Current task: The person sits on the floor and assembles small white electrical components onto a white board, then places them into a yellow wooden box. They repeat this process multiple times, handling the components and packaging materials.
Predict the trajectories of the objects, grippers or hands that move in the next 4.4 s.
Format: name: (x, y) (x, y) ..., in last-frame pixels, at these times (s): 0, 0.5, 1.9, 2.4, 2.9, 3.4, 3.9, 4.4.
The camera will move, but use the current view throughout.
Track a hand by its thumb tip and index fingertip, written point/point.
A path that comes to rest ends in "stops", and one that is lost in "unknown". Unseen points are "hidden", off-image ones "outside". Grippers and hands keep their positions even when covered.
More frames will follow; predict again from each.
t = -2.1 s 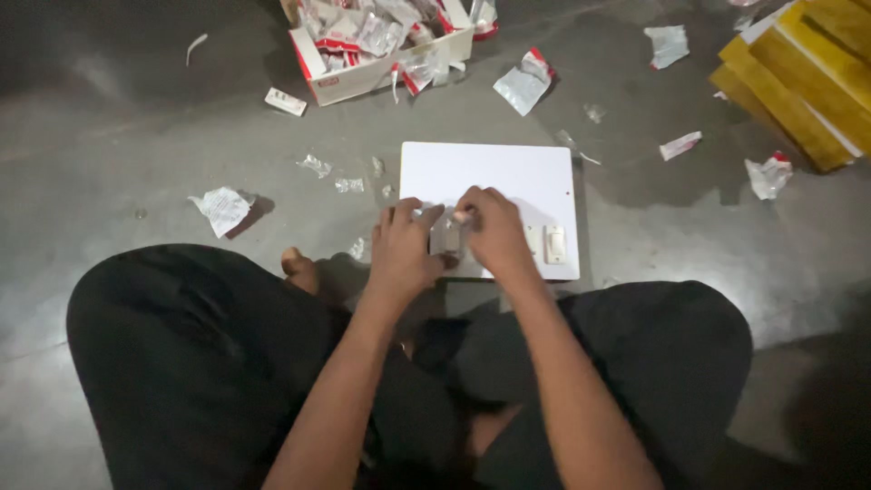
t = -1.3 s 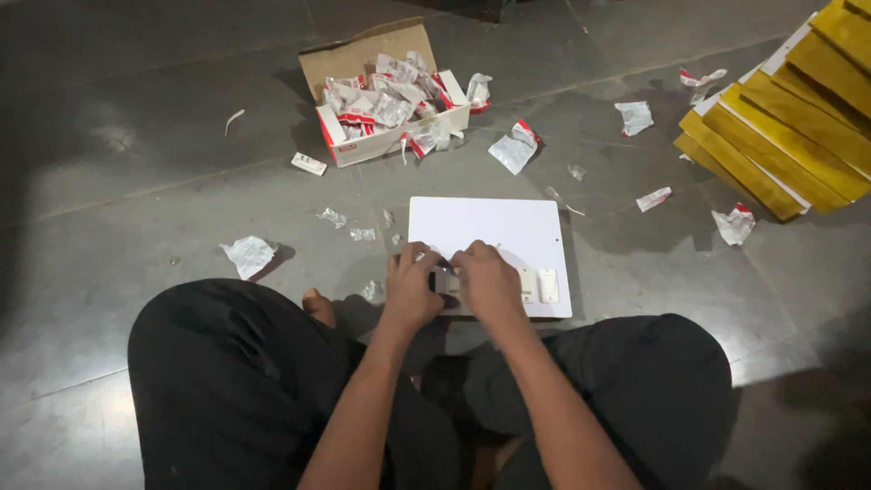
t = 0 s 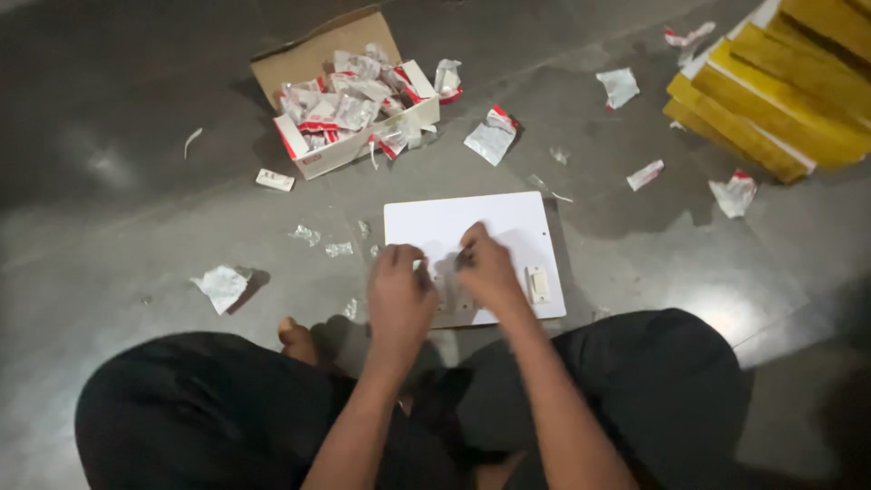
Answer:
yellow wooden switch box with white face: (472, 257) (472, 257) (457, 253) (445, 249) (447, 212) (386, 214) (411, 236) (416, 248)
left hand: (422, 270)/(421, 258) (484, 249)/(486, 236) (444, 322)/(423, 273) (467, 316)/(421, 276) (440, 305)/(411, 268) (417, 296)/(387, 261) (418, 305)/(409, 274) (407, 330)/(409, 291)
right hand: (465, 263)/(467, 243) (577, 210)/(589, 198) (558, 235)/(592, 205) (562, 238)/(565, 228) (573, 212)/(573, 196) (449, 259)/(459, 241) (437, 281)/(446, 262) (445, 309)/(444, 288)

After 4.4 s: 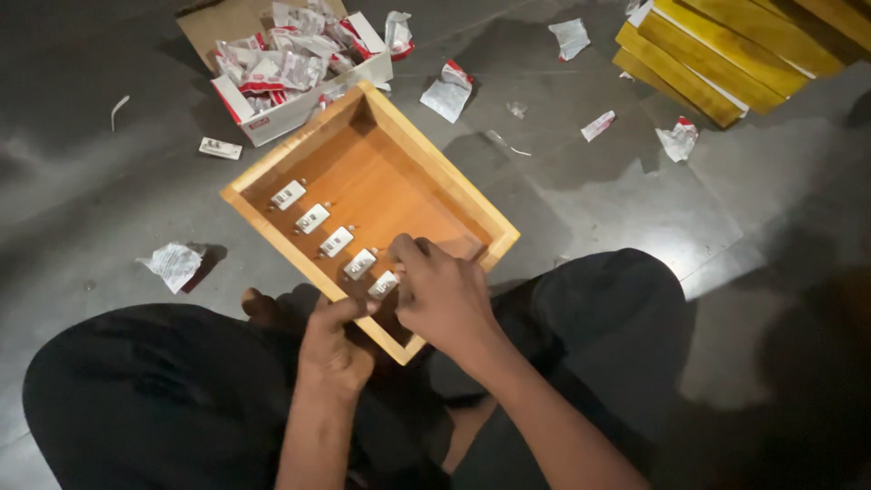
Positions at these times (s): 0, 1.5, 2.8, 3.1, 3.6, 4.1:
yellow wooden switch box with white face: (370, 219) (375, 254) (385, 258) stops
left hand: (366, 305)/(366, 264) (360, 293)/(368, 276) (367, 290)/(377, 278) (370, 291)/(378, 281) (367, 290)/(375, 281) (366, 291)/(371, 282)
right hand: (405, 279)/(404, 257) (405, 293)/(410, 277) (415, 300)/(406, 287) (408, 304)/(406, 288) stops

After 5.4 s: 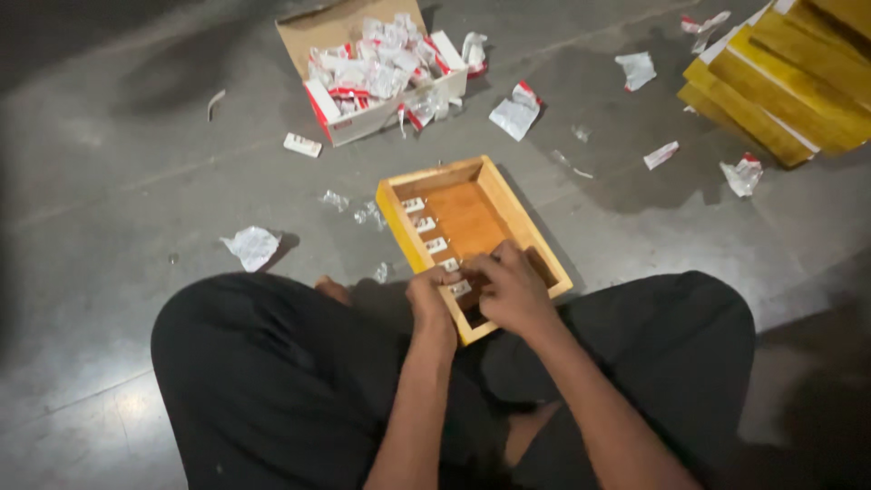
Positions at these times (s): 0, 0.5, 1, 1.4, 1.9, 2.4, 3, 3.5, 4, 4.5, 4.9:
yellow wooden switch box with white face: (471, 245) (429, 223) (409, 212) (425, 218) (430, 222) (435, 210) (456, 215) stops
left hand: (448, 274)/(454, 265) (416, 242)/(391, 249) (426, 245)/(377, 230) (411, 254)/(378, 236) (448, 277)/(413, 202) (446, 249)/(440, 228) (443, 250)/(442, 239) stops
right hand: (490, 293)/(475, 265) (601, 210)/(597, 203) (465, 159)/(451, 140) (499, 172)/(489, 161) (498, 227)/(508, 207) (462, 231)/(466, 221) (456, 241)/(464, 252) (465, 246)/(460, 246) stops

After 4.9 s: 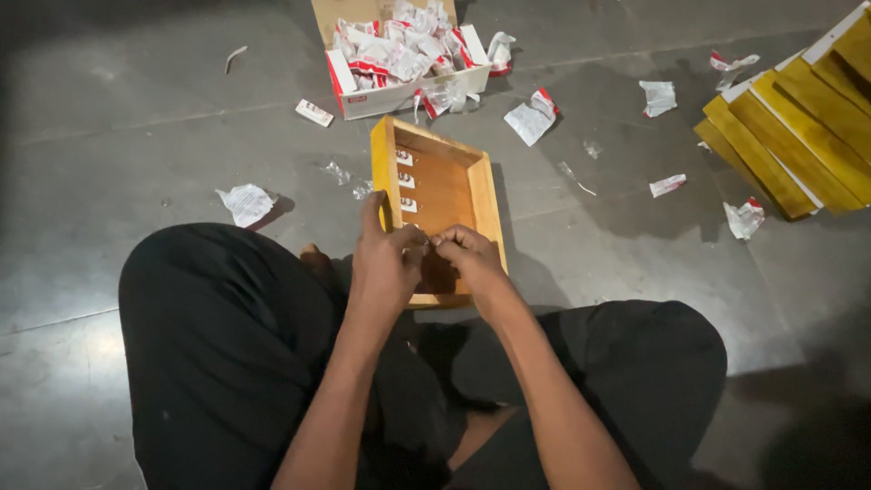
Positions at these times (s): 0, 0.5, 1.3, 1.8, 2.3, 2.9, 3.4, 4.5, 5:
left hand: (416, 249)/(419, 234) (418, 250)/(421, 230) (412, 247)/(418, 232) (411, 246)/(417, 230) (412, 247)/(418, 232) (411, 246)/(419, 231) (410, 245)/(419, 232) (411, 241)/(404, 237) (381, 220)/(380, 225)
right hand: (436, 242)/(433, 246) (442, 236)/(435, 245) (439, 243)/(431, 250) (440, 242)/(435, 251) (434, 245)/(427, 248) (436, 244)/(431, 251) (439, 235)/(440, 245) (495, 227)/(494, 227) (485, 253)/(487, 242)

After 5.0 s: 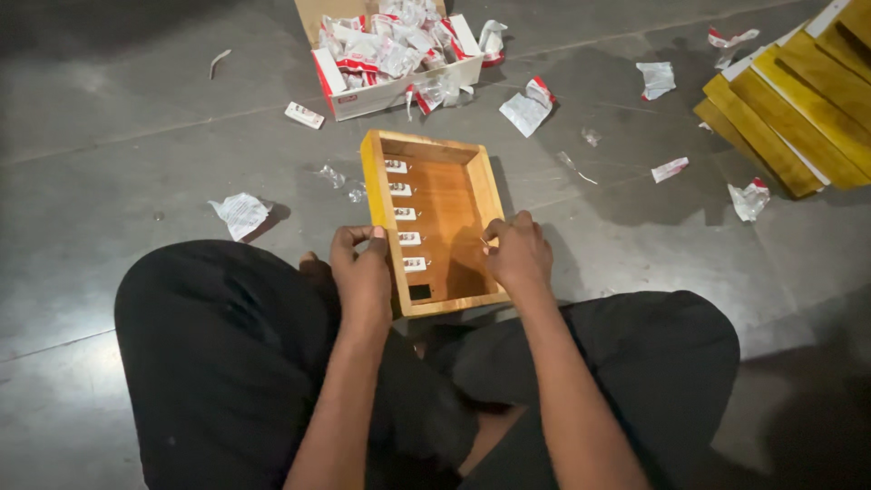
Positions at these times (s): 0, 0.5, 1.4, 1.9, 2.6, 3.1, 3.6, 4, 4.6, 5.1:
yellow wooden switch box with white face: (434, 223) (432, 222) (530, 177) (509, 167) (495, 177) (496, 180) (501, 184) (508, 182) stops
left hand: (380, 227)/(378, 232) (375, 234)/(375, 236) (521, 224)/(522, 199) (475, 182)/(478, 186) (458, 186)/(455, 185) (464, 206)/(461, 203) (467, 212)/(464, 204) (470, 214)/(469, 206) (517, 242)/(479, 212) (511, 238)/(480, 220)
right hand: (487, 252)/(489, 241) (487, 242)/(490, 232) (597, 170)/(598, 163) (494, 170)/(501, 159) (498, 172)/(493, 165) (504, 173)/(500, 169) (501, 173)/(494, 167) (500, 173)/(493, 168) (503, 172)/(498, 166) (525, 183)/(502, 176)

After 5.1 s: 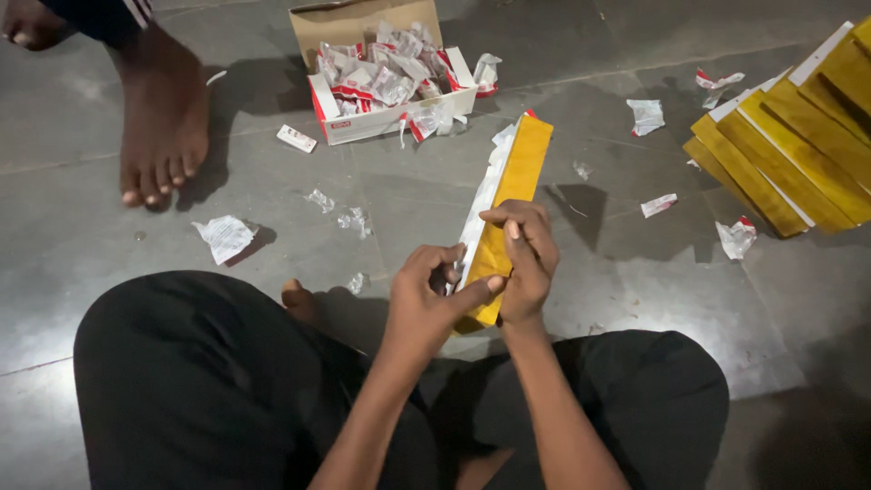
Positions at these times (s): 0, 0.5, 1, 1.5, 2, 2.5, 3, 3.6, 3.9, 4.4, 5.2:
yellow wooden switch box with white face: (499, 223) (500, 227) (495, 222) (501, 222) (498, 224) (504, 225) (513, 218) (497, 229) (490, 228) (488, 226) (478, 214)
left hand: (498, 285)/(467, 263) (463, 256)/(466, 253) (462, 249)/(462, 243) (464, 250)/(466, 244) (463, 251)/(466, 242) (463, 254)/(463, 244) (499, 310)/(473, 255) (491, 309)/(457, 260) (435, 254)/(441, 239) (393, 217)/(435, 185) (453, 276)/(430, 210)
right hand: (513, 230)/(490, 220) (516, 231)/(493, 223) (509, 229)/(487, 222) (513, 225)/(487, 221) (514, 226)/(488, 220) (515, 225)/(491, 220) (527, 222)/(496, 223) (520, 224)/(488, 226) (494, 240)/(480, 232) (446, 255)/(453, 237) (528, 228)/(528, 225)

